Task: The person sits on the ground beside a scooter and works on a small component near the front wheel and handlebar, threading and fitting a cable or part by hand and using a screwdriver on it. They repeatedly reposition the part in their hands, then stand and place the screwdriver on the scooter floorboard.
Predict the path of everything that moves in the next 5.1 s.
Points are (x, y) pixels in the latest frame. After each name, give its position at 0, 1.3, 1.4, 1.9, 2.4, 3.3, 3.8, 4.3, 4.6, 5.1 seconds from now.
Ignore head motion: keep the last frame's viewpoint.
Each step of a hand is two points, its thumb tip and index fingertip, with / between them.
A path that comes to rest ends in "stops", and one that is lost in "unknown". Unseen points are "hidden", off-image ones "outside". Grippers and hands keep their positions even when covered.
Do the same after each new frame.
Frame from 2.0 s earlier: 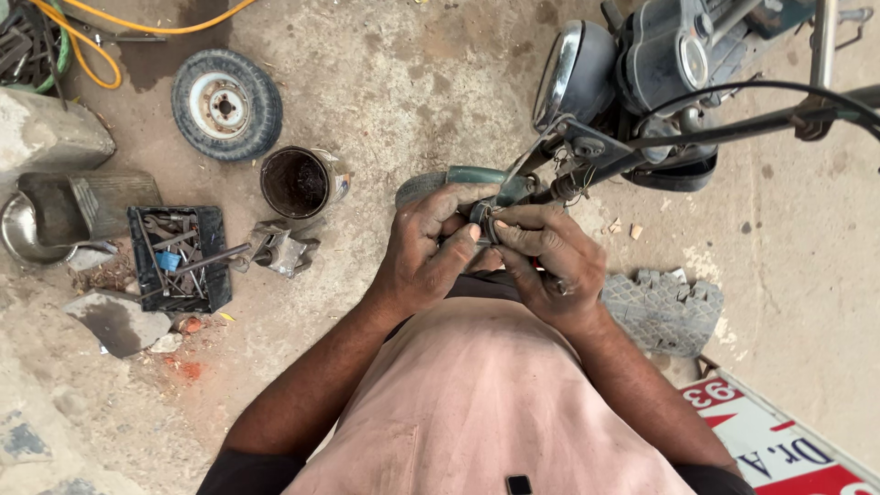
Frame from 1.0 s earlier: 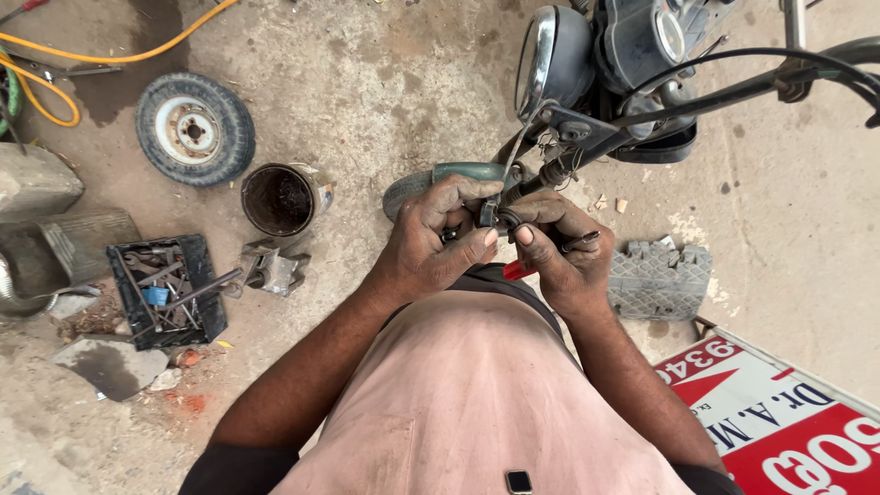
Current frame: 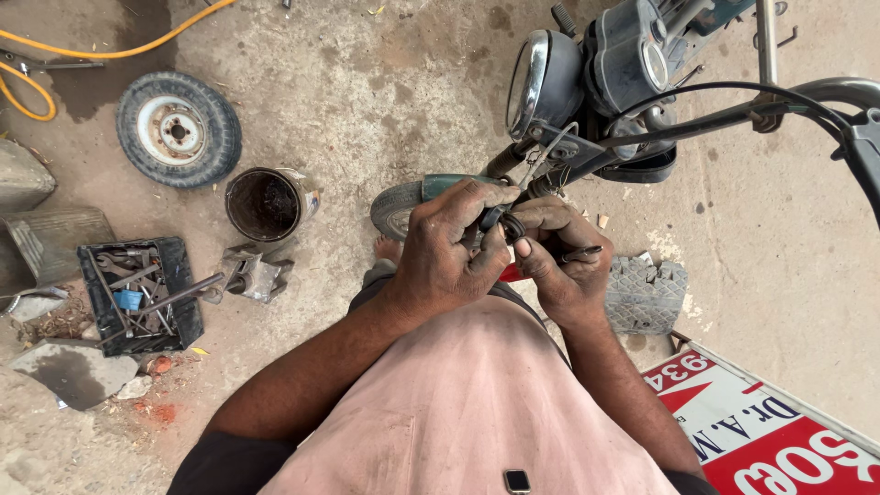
red-handled screwdriver: (550, 261) (574, 267) (576, 267) (588, 267) (610, 266) (608, 290) (601, 298) (590, 304) (603, 311) (602, 327)
small black round component: (499, 221) (538, 228) (541, 229) (548, 233) (573, 233) (570, 247) (560, 254) (564, 267) (576, 270) (573, 288)
thin grey cable: (540, 159) (559, 156) (559, 157) (563, 156) (563, 162) (552, 164) (543, 166) (541, 178) (548, 194) (550, 191)
left hand: (499, 229)/(509, 189) (544, 240)/(542, 203) (544, 241)/(542, 205) (551, 246)/(555, 206) (574, 248)/(579, 213) (569, 254)/(569, 223) (555, 258)/(553, 234) (556, 277)/(556, 250) (560, 281)/(569, 242) (558, 297)/(570, 268)
right hand: (518, 240)/(519, 225) (561, 247)/(560, 227) (563, 248)/(562, 227) (562, 243)/(565, 231) (594, 238)/(591, 226) (587, 254)/(590, 246) (575, 264)/(582, 256) (594, 272)/(579, 267) (593, 270)/(583, 272) (591, 277)/(579, 287)

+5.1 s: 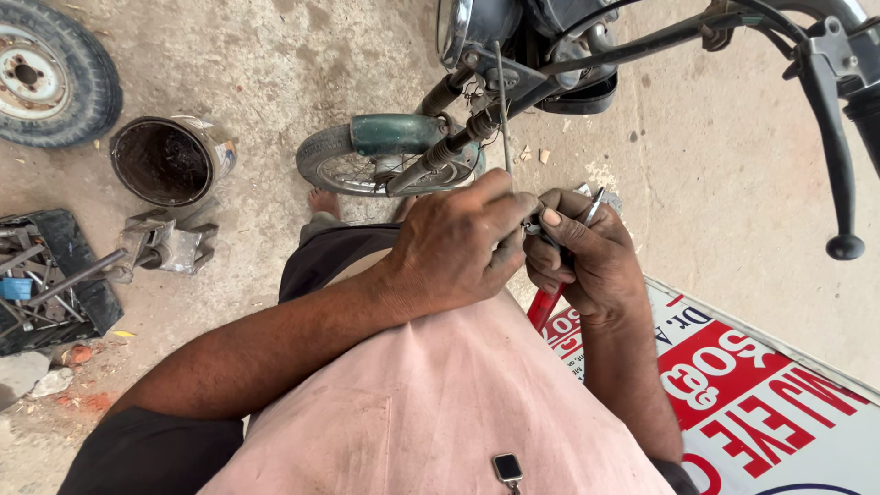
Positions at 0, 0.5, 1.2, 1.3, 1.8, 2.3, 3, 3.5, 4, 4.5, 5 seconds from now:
red-handled screwdriver: (565, 261) (552, 250) (549, 229) (551, 228) (547, 223) (573, 211) (588, 213) (580, 233) (563, 226) (546, 210) (547, 194)
small black round component: (533, 223) (534, 200) (516, 201) (517, 202) (509, 200) (522, 196) (537, 202) (534, 189) (518, 175) (491, 159) (475, 152)
thin grey cable: (503, 113) (486, 95) (490, 99) (498, 99) (508, 97) (509, 102) (513, 108) (507, 98) (504, 85) (494, 76) (489, 71)
left hand: (519, 234)/(530, 200) (508, 194)/(508, 169) (505, 203)/(508, 169) (508, 204)/(507, 176) (522, 221)/(524, 178) (521, 214)/(534, 168) (535, 228)/(552, 162) (533, 215)/(537, 161) (519, 193)/(514, 123) (500, 184)/(488, 122) (490, 176)/(479, 110)
right hand: (552, 208)/(539, 220) (552, 200)/(531, 180) (528, 202)/(526, 193) (520, 203)/(522, 200) (524, 204)/(528, 191) (541, 183)/(541, 176) (564, 188)/(566, 178) (565, 195)/(569, 184) (540, 201)/(538, 183) (507, 187)/(511, 164) (488, 163)/(500, 142)

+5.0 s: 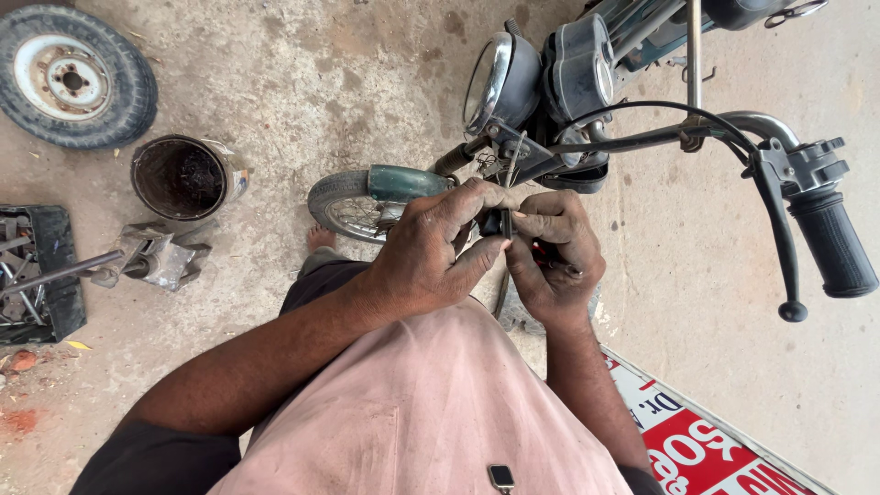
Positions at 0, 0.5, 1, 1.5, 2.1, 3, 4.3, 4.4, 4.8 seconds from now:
red-handled screwdriver: (553, 267) (561, 251) (548, 243) (543, 247) (555, 254) (531, 268) (520, 267) (516, 264) (506, 269)
small black round component: (496, 223) (487, 207) (493, 214) (488, 217) (494, 231) (481, 236) (439, 233) (435, 234) (428, 230)
thin grey cable: (514, 159) (511, 159) (512, 157) (508, 158) (512, 184) stops
left hand: (507, 245)/(507, 190) (494, 227)/(492, 186) (495, 236)/(494, 193) (518, 243)/(488, 189) (505, 250)/(490, 211) (490, 251)/(488, 219) (472, 247)/(465, 233) (471, 246)/(463, 234) (453, 235)/(450, 232)
right hand: (505, 233)/(518, 217) (505, 196)/(520, 188) (510, 180)/(526, 195) (505, 185)/(518, 191) (535, 229)/(524, 211) (512, 238)/(515, 228) (478, 240)/(491, 242) (477, 237)/(487, 239) (467, 241)/(481, 239)

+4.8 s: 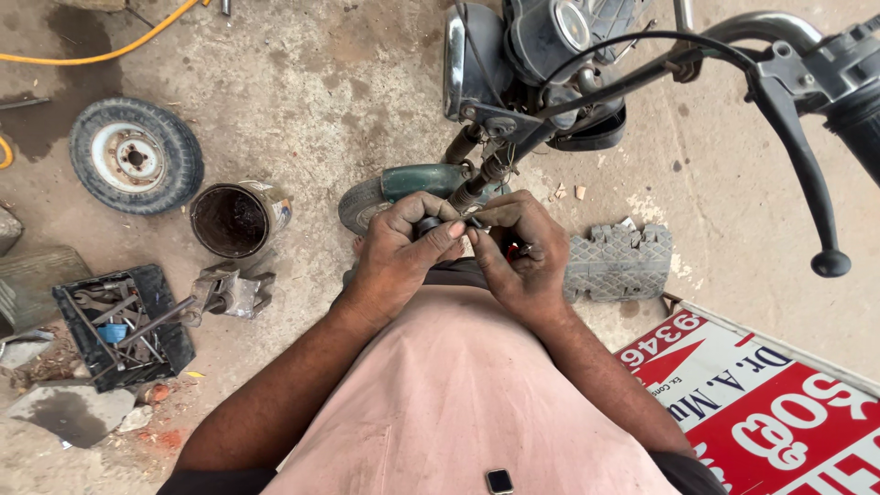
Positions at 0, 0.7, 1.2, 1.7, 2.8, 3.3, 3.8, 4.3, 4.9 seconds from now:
red-handled screwdriver: (520, 249) (516, 266) (556, 279) (568, 283) (416, 203) (234, 180) (185, 50) outside outside
small black round component: (432, 226) (453, 249) (462, 247) (491, 246) (356, 174) (171, 167) (42, 69) outside outside
left hand: (459, 225)/(458, 222) (482, 254)/(473, 249) (461, 215)/(478, 231) (500, 225)/(513, 225) (361, 178)/(375, 142) (177, 164)/(169, 128) (55, 54)/(58, 51) outside outside
right hand: (473, 228)/(487, 223) (490, 230)/(478, 224) (541, 231)/(533, 234) (549, 244)/(548, 240) (378, 167)/(376, 167) (166, 159)/(182, 163) (158, 75)/(171, 77) outside outside

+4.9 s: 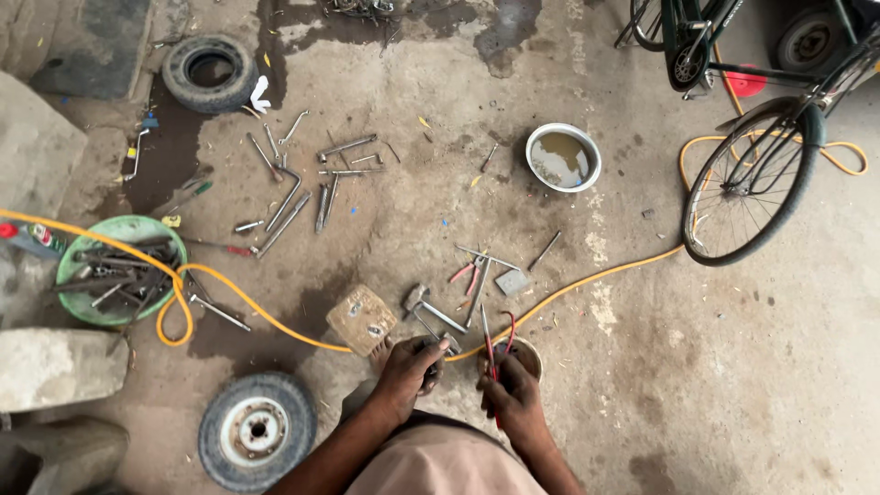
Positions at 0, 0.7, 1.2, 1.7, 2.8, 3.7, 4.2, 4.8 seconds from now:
red-handled screwdriver: (492, 368) (417, 198) (406, 120) (413, 40) (396, 64) (314, 179) (361, 238) outside
small black round component: (432, 363) hidden hidden (410, 23) (389, 59) (579, 253) (616, 304) (868, 465)
left hand: (450, 337)/(441, 356) (416, 175)/(418, 184) (392, 83)/(403, 92) outside/(412, 10) (373, 49)/(392, 48) (571, 253)/(569, 255) (621, 327)/(607, 325) outside/(870, 493)
right hand: (485, 377)/(481, 359) (425, 207)/(424, 191) (464, 75)/(463, 76) (461, 19)/(462, 22) (397, 17)/(391, 25) (322, 171)/(342, 176) (359, 266)/(380, 261) outside

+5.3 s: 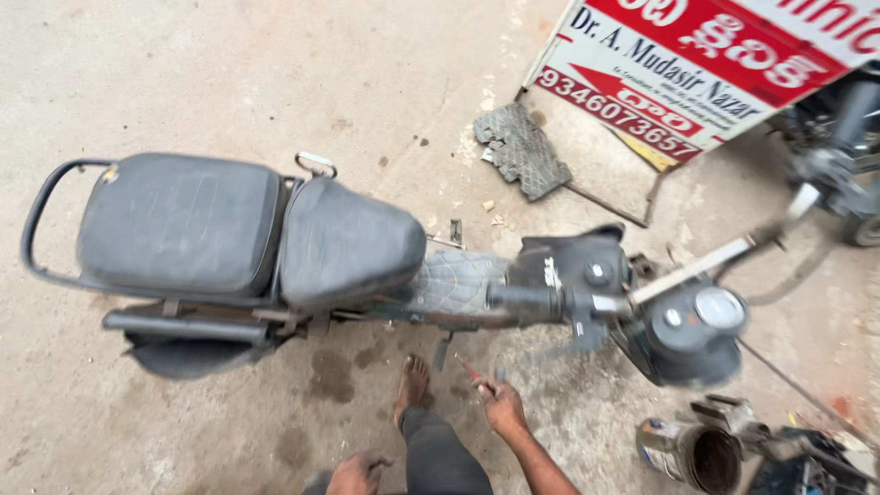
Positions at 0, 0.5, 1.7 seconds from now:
red-handled screwdriver: (476, 378) (489, 287) (486, 295)
left hand: (399, 447)/(406, 428) (451, 320)/(452, 314) (420, 374)/(435, 348)
right hand: (468, 373)/(464, 368) (471, 287)/(478, 267) (466, 414)/(469, 406)

